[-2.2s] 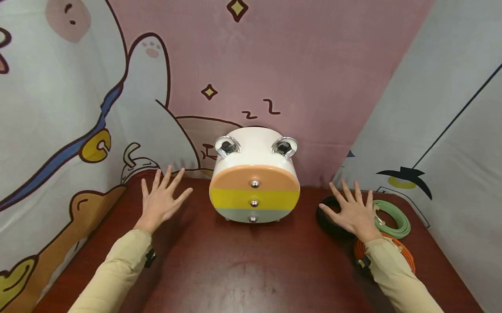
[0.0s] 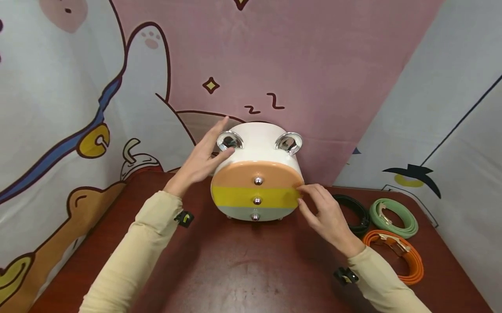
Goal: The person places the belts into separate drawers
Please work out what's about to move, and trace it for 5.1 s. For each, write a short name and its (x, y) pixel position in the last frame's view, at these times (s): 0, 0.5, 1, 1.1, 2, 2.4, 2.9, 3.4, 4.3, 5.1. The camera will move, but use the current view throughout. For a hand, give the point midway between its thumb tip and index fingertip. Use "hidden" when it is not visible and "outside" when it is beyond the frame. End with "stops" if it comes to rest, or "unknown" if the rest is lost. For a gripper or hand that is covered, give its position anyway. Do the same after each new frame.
peach drawer: (258, 176) (261, 176) (265, 176) (265, 176) (264, 179) (264, 182) (263, 185) (264, 188) (264, 194) (266, 199)
left hand: (236, 133) (245, 143) stops
right hand: (303, 195) (288, 189) (274, 185) (271, 185) (267, 187) (267, 190) (267, 193) (269, 202) (270, 215) (271, 227)

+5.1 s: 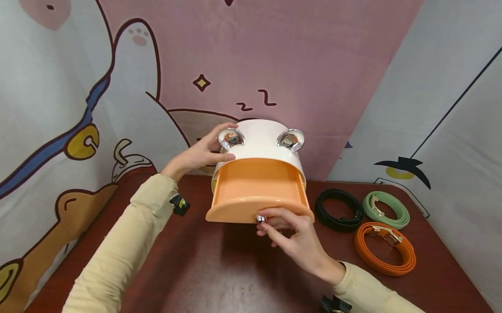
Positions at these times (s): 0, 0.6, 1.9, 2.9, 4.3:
right hand: (265, 223) (266, 228) (313, 220) (326, 202) (337, 197)

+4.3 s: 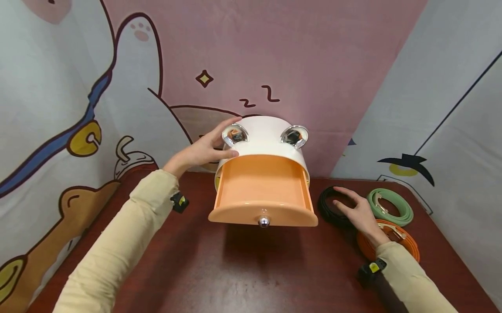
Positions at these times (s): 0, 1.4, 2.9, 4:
right hand: (340, 195) (354, 189) (343, 195) (350, 187)

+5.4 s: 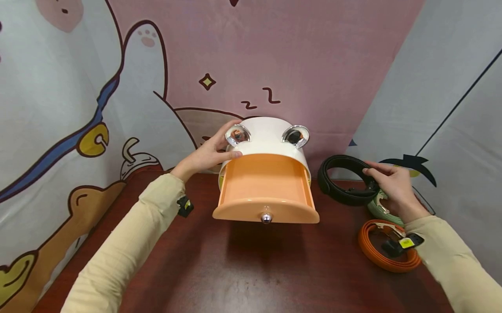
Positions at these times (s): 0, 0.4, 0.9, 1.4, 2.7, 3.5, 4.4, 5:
coiled black belt: (347, 180) (346, 178) (345, 176) (332, 175) (292, 185) (281, 177) (275, 176) (265, 180)
right hand: (369, 164) (368, 161) (363, 156) (347, 153) (311, 168) (307, 166) (303, 162) (293, 165)

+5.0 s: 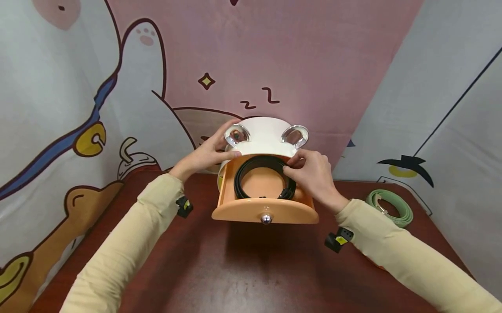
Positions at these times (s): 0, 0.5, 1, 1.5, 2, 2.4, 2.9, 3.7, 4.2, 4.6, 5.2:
peach drawer: (265, 194) (265, 194) (265, 194) (265, 194) (265, 194) (265, 194) (267, 193) (266, 193) (265, 191) (264, 189) (264, 181)
right hand: (292, 166) (294, 172) (300, 185) (296, 205) (284, 222) (277, 233) (269, 232) (267, 224) (266, 218) (266, 212) (266, 198)

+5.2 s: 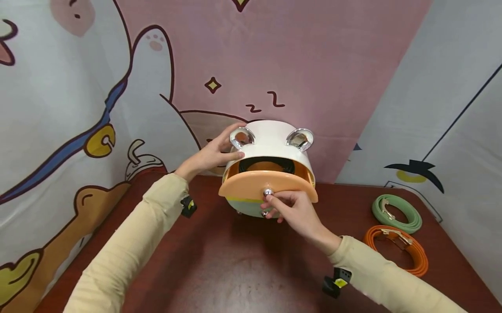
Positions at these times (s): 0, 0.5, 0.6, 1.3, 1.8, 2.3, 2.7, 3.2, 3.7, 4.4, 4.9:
peach drawer: (268, 183) (269, 178) (269, 177) (269, 172) stops
yellow drawer: (251, 200) (251, 200) (251, 200) (251, 200) (251, 200) (251, 200) (251, 200) (251, 200) (263, 196) (264, 198) (261, 200)
right hand: (270, 200) (271, 190) (271, 189) (270, 182) (270, 180) (271, 182) (274, 194) (272, 202) (269, 198) (268, 201) (268, 203)

